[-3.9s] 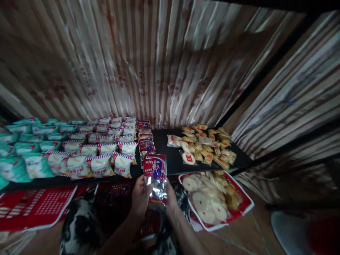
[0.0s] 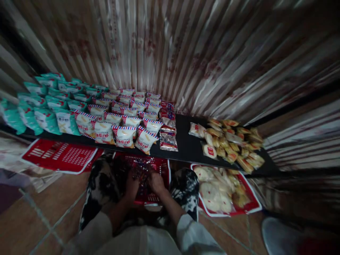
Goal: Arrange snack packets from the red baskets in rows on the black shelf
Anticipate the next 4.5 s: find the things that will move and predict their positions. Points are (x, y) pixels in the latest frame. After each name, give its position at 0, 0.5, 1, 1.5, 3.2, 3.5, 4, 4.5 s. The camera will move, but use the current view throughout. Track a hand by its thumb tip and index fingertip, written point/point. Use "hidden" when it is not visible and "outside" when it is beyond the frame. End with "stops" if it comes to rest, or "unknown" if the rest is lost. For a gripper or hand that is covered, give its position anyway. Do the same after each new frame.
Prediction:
red and silver snack packet: (142, 172) (141, 176) (144, 179) (145, 181) (180, 148) (177, 134) (172, 129) (171, 129)
right hand: (151, 179)/(148, 177) (154, 180)/(149, 181) (157, 184)/(153, 187) (156, 188)/(155, 187) (186, 151)/(185, 147) (182, 137)/(181, 134) (176, 132)/(177, 128) (176, 134)/(176, 130)

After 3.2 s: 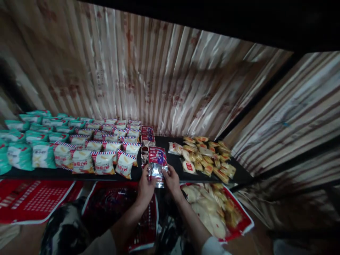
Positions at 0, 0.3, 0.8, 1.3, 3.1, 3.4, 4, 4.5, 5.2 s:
red and silver snack packet: (157, 166) (154, 153) (151, 149) (150, 150) (149, 149) (149, 149) (149, 149) (149, 149) hidden
red and silver snack packet: hidden hidden hidden hidden hidden (127, 200) (136, 197) (154, 188) (152, 158)
left hand: (154, 178)/(149, 166) (151, 167)/(151, 159) stops
right hand: (162, 168)/(163, 165) (159, 156)/(159, 152) (155, 152)/(157, 148) (155, 154)/(156, 150) unknown

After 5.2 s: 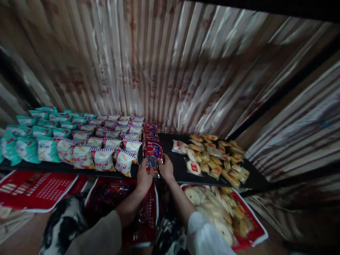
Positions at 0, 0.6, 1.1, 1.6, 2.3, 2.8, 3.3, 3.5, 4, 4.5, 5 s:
red and silver snack packet: hidden hidden hidden hidden hidden hidden hidden hidden (131, 199) (146, 213) (167, 198)
left hand: (150, 169)/(147, 159) (149, 169)/(147, 160) (153, 173)/(154, 163) (154, 171)/(154, 163) (133, 200)/(137, 197) (115, 198)/(116, 198) unknown
right hand: (160, 159)/(161, 154) (159, 159)/(161, 152) (156, 155)/(155, 150) (147, 153)/(148, 146) (137, 178)/(134, 177) (126, 215)/(121, 205) (126, 209)/(126, 208) (124, 210)/(121, 197) (133, 205)/(131, 200) (152, 213)/(147, 207) (174, 191)/(175, 181)

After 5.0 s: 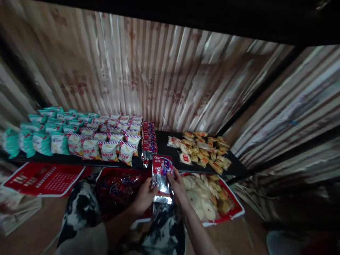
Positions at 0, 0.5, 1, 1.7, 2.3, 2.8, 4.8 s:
red and silver snack packet: (163, 178) (168, 166) (161, 148) (152, 128) (150, 126) stops
left hand: (160, 187)/(158, 181) (160, 179)/(160, 166) (156, 167)/(157, 155) (154, 140)/(155, 134) (153, 138)/(153, 132) (153, 138)/(152, 132) unknown
right hand: (168, 172)/(169, 166) (173, 162)/(175, 158) (164, 144)/(166, 142) (155, 127)/(157, 123) (150, 128)/(150, 127) (150, 129)/(149, 128) (131, 209)/(127, 205)

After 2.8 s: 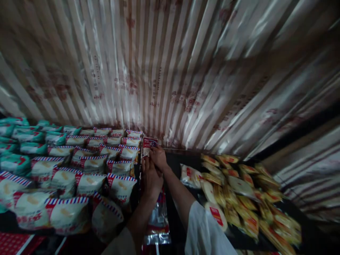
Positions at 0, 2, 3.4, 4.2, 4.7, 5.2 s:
red and silver snack packet: hidden outside outside (156, 173) (152, 164) (149, 160)
right hand: (151, 151)/(149, 148) outside outside (164, 170)/(160, 169) (159, 163)/(156, 163) (150, 162)/(149, 155)

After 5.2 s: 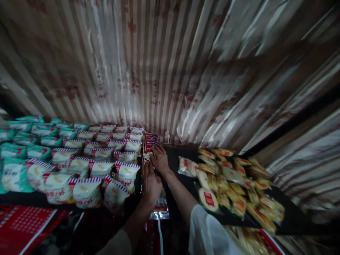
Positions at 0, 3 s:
left hand: (154, 176)/(153, 163) outside
right hand: (152, 155)/(151, 149) outside

